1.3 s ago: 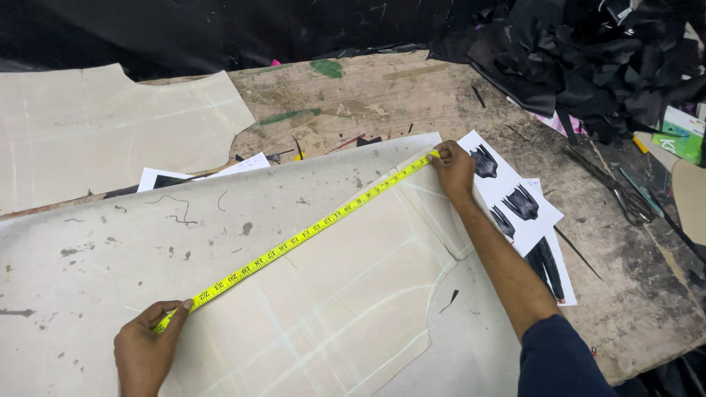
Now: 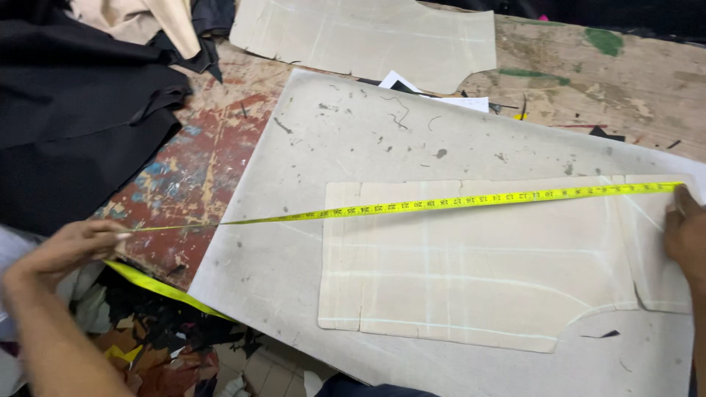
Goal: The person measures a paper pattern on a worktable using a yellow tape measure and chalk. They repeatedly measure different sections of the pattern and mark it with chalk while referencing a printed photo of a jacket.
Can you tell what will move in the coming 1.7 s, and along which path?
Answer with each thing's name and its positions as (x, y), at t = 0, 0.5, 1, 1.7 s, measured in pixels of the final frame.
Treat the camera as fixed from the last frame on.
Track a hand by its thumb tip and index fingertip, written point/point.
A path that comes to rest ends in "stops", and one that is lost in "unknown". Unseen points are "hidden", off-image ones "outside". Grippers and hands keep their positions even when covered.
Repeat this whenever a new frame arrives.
yellow tape measure: (370, 210) (297, 237) (388, 191) (388, 191)
left hand: (125, 239)/(128, 242) outside (268, 212)/(262, 193) outside

